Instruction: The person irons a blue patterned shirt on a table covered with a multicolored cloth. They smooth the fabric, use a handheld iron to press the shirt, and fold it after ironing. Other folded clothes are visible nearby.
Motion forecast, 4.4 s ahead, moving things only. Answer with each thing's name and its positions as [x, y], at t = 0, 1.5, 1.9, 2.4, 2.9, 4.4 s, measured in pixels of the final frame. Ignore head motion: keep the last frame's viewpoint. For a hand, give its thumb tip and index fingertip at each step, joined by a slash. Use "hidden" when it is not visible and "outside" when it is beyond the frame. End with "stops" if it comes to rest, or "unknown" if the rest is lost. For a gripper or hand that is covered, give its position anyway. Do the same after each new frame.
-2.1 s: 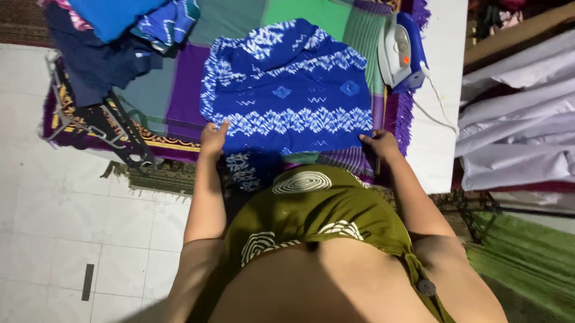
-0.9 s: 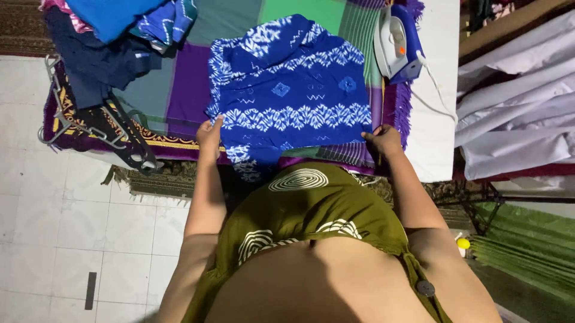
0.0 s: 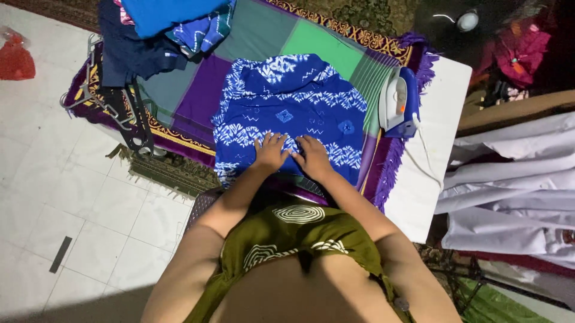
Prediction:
blue and white electric iron: [399, 101] [392, 92] [398, 113] [345, 152] [347, 133] [344, 139]
left hand: [288, 148]/[286, 133] [304, 162]/[298, 136] [306, 164]/[299, 134] [309, 171]/[292, 131] [308, 168]/[294, 133] [221, 158]/[220, 164]
right hand: [296, 153]/[300, 139] [391, 72]/[407, 66] [396, 92]/[411, 90] [340, 142]/[348, 134] [342, 126]/[349, 116] [353, 179]/[355, 181]

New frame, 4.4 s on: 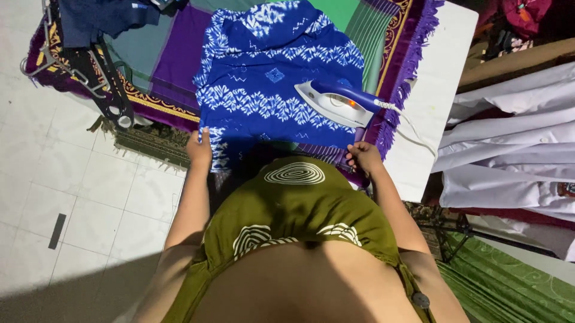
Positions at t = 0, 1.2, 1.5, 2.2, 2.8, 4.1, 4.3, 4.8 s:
blue and white patterned shirt: [278, 81] [279, 69] [279, 71] [282, 71] [282, 70] [282, 77] stops
blue and white electric iron: [337, 102] [328, 118] [348, 104] [347, 114] [350, 99] [340, 109] [349, 90] [355, 96]
left hand: [206, 126]/[205, 132] [206, 84]/[198, 90] [206, 86]/[198, 91] [204, 86]/[198, 93] [206, 86]/[200, 92] [209, 84]/[203, 91] stops
right hand: [346, 145]/[348, 148] [325, 120]/[336, 108] [338, 104]/[359, 96] [341, 120]/[356, 103] [338, 105]/[359, 95] [329, 108]/[350, 93] [339, 79]/[360, 72] [348, 87]/[368, 84]

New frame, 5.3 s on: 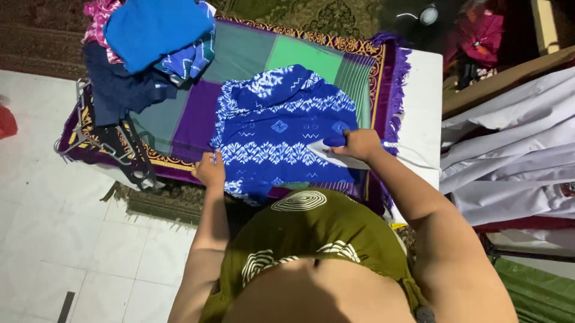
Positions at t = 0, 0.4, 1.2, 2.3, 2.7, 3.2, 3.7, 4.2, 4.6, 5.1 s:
blue and white electric iron: [340, 152] [325, 154] [316, 138] [337, 159] [335, 146] [335, 154] [336, 152] [338, 146] stops
right hand: [329, 148]/[348, 139] [314, 153]/[331, 143] [305, 135]/[322, 129] [327, 153]/[343, 147] [324, 137]/[343, 134] [324, 149]/[344, 140] [325, 148]/[343, 137] [328, 140]/[347, 133] stops

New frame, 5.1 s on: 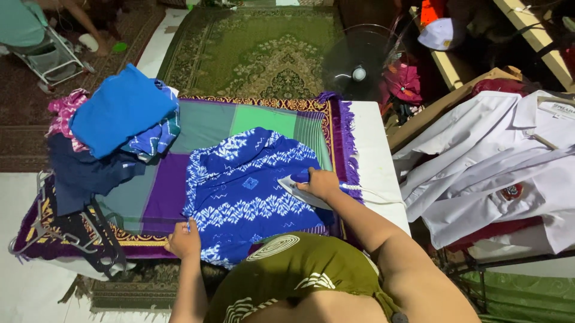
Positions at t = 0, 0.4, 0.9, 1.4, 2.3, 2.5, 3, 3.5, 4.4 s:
blue and white electric iron: [305, 190] [305, 190] [305, 187] [305, 188] [303, 189] [304, 185] [308, 188] [312, 209] [277, 189]
right hand: [293, 187]/[311, 176] [293, 186]/[312, 175] [293, 185]/[311, 174] [292, 184]/[311, 174] [291, 184]/[311, 175] [292, 179]/[312, 174] [295, 179]/[314, 179] [307, 214]/[320, 201] [261, 179]/[282, 177]

